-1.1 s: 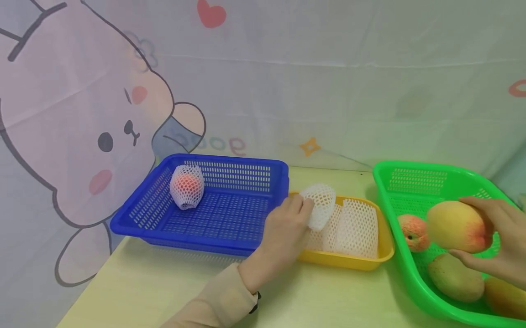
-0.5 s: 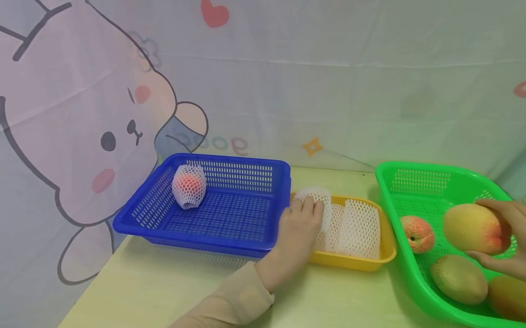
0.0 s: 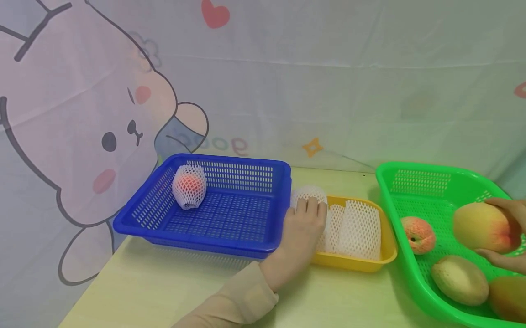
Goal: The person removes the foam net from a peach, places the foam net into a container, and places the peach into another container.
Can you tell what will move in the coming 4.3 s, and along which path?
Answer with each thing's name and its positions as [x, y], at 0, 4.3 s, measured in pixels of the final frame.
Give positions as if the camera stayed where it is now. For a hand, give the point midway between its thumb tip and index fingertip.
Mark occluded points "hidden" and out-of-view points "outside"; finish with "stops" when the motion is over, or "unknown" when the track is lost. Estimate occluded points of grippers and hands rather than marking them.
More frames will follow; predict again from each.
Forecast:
large yellow-red peach: [487, 229] [478, 249]
white foam net: [310, 202] [307, 218]
left hand: [312, 209] [311, 236]
right hand: [465, 220] [468, 231]

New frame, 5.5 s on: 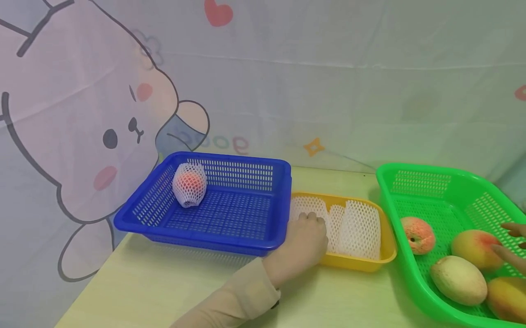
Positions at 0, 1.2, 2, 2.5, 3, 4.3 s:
left hand: [313, 230] [316, 240] [315, 248] [314, 247] [305, 246] [271, 236]
right hand: [480, 224] [460, 232] [441, 243] [430, 249] [418, 258] [402, 265]

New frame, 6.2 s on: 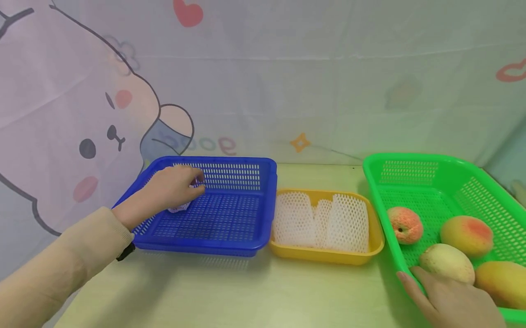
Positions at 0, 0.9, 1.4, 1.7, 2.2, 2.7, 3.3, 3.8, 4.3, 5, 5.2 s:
small pink peach: [175, 189] [175, 189] [175, 189] [175, 189] [177, 191] [179, 189] [180, 188] [181, 187] [183, 186] stops
white foam net: [178, 208] [178, 208] [178, 208] [178, 208] [176, 193] [179, 190] [181, 190] [181, 190] [184, 189] stops
left hand: [205, 184] [194, 168] [187, 165] [184, 167] [183, 176] [185, 179] [187, 180] [188, 178] [190, 178] [195, 177] [196, 176]

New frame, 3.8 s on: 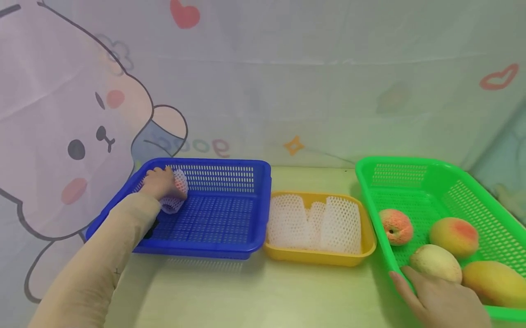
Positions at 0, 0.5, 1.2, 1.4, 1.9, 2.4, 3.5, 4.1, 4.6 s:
small pink peach: [173, 190] [175, 188] [179, 187] [179, 186] [185, 184] [188, 182] [200, 181] [204, 185] [212, 189]
white foam net: [174, 192] [177, 191] [180, 190] [180, 190] [184, 187] [188, 186] [203, 183] [207, 186] [214, 190]
left hand: [180, 180] [183, 180] [188, 179] [189, 179] [194, 175] [197, 173] [208, 175] [210, 180] [217, 183]

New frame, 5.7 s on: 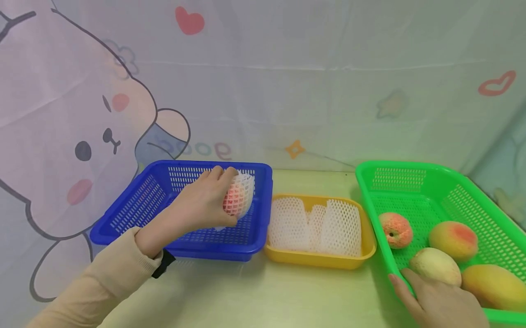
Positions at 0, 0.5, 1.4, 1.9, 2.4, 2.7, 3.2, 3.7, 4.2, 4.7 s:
small pink peach: [234, 199] [240, 205] [250, 216] [251, 218] [258, 224] [266, 229] [275, 236] [283, 246] [294, 258] [294, 255]
white foam net: [238, 198] [244, 204] [253, 214] [253, 217] [262, 222] [268, 227] [278, 234] [285, 244] [296, 255] [297, 250]
left hand: [236, 195] [243, 202] [252, 213] [253, 215] [260, 220] [265, 224] [274, 232] [281, 241] [290, 252] [289, 245]
right hand: [384, 270] [385, 273] [384, 273] [380, 266] [375, 249] [364, 243] [336, 233] [319, 235] [312, 234] [311, 242]

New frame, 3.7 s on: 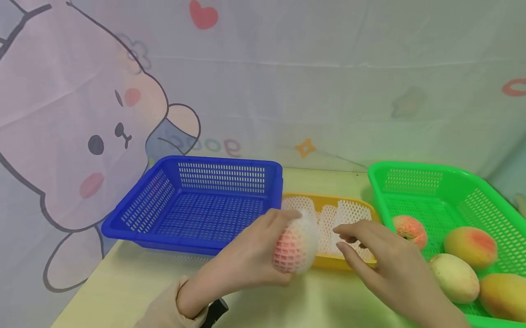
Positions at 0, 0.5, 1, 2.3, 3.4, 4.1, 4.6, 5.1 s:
small pink peach: [293, 246] [304, 259] [305, 256] [310, 258] [314, 258] [316, 256] [321, 258] [325, 257]
white foam net: [296, 244] [307, 256] [308, 252] [312, 256] stops
left hand: [292, 241] [301, 253] [300, 246] [303, 250] [307, 247] [303, 246] [301, 245] [295, 243]
right hand: [332, 236] [325, 236] [324, 244] [318, 250] [320, 260] [324, 260] [321, 261] [324, 257]

